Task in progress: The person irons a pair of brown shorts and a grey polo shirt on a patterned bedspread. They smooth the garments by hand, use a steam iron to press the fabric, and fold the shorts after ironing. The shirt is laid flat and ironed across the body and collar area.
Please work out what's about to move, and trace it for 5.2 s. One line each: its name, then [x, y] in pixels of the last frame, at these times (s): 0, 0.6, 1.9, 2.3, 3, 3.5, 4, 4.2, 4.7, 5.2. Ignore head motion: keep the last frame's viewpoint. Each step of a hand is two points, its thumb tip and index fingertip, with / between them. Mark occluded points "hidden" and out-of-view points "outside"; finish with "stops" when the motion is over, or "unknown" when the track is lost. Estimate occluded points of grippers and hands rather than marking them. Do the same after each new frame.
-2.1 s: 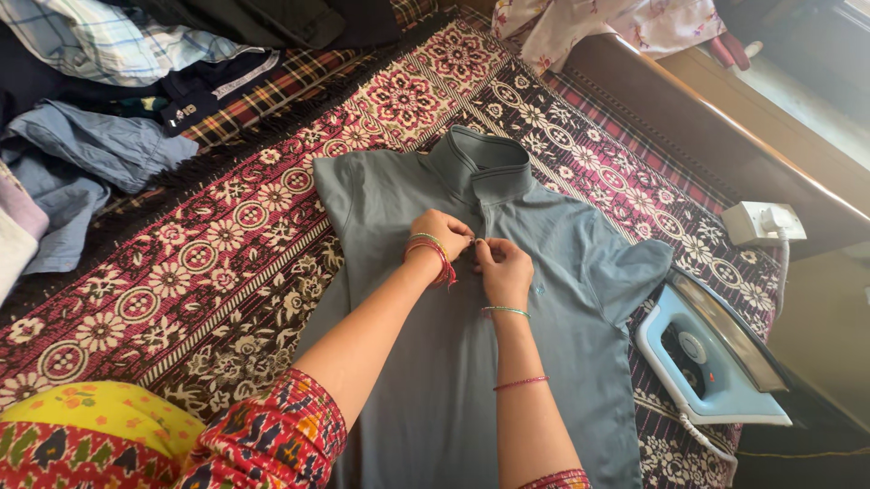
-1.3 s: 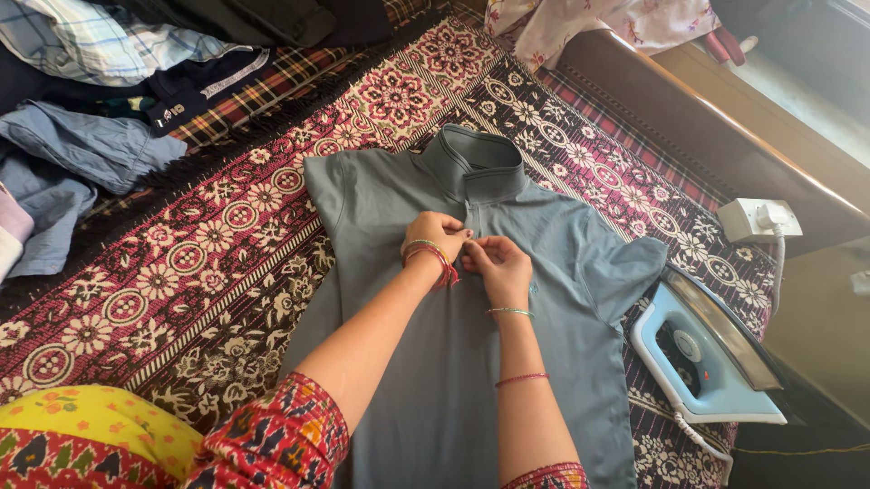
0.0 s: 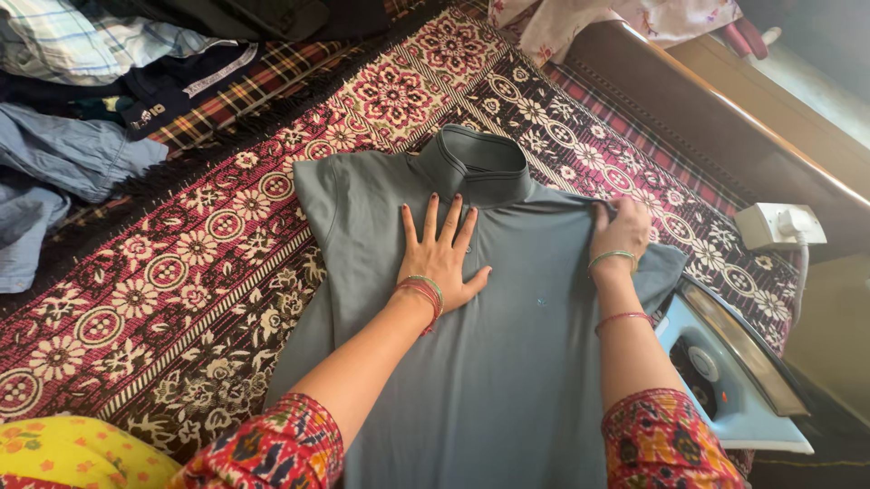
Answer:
grey polo shirt: [469, 346] [452, 369] [449, 361] [461, 345] [458, 358] [481, 366] [459, 349] stops
light blue and white steam iron: [727, 372] [727, 372] [727, 372] [727, 372] [727, 372] [727, 372] [727, 372] [727, 372] [748, 344] [517, 317]
left hand: [486, 271]/[471, 206] [424, 231]/[425, 208] [271, 266]/[192, 233] [363, 262]/[350, 212] [282, 282]/[264, 289] [308, 297]/[294, 289] [391, 318]/[385, 267] [435, 347]/[420, 277] outside/[535, 430] outside
right hand: [596, 206]/[610, 205] [520, 219]/[538, 196] [341, 223]/[358, 181] [395, 186]/[398, 165] [264, 428]/[275, 406] [239, 477]/[253, 471] [361, 420]/[372, 377] [578, 379]/[582, 352] [744, 354]/[774, 368] [530, 277]/[551, 306]

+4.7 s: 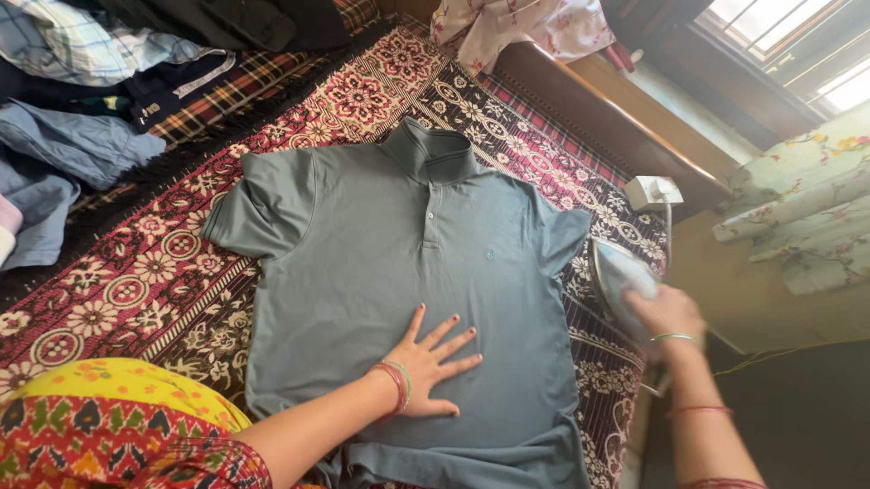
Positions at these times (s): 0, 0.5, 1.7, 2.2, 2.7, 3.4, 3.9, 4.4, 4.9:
light blue and white steam iron: [628, 292] [472, 274] [510, 208] [479, 251] [489, 286] [528, 185] [544, 328] [572, 316] [474, 347]
left hand: [454, 413]/[479, 358] [483, 453]/[492, 417] [446, 422]/[453, 404] [419, 287]/[428, 250] [430, 287]/[431, 246] [463, 278]/[464, 240] [471, 278]/[475, 242] [509, 359]/[507, 312] [371, 319]/[372, 271]
right hand: [625, 299]/[645, 309] [474, 242]/[490, 265] [511, 187]/[530, 194] [482, 226]/[502, 240] [494, 271]/[512, 271] [537, 167]/[553, 165] [563, 312]/[580, 315] [584, 309]/[604, 311] [478, 340]/[494, 335]

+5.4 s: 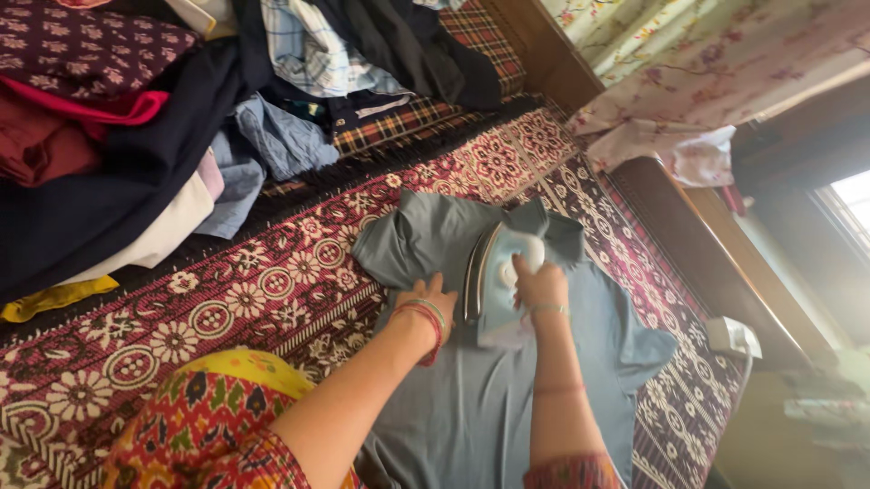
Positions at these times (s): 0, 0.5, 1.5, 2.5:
light blue and white steam iron: [500, 283] [502, 309] [478, 276] [419, 366]
left hand: [446, 330]/[447, 302] [440, 319]/[439, 293] [430, 311]/[429, 291] [410, 263]/[420, 251]
right hand: [514, 256]/[521, 282] [515, 278]/[528, 303] [488, 253]/[497, 283] [424, 335]/[446, 354]

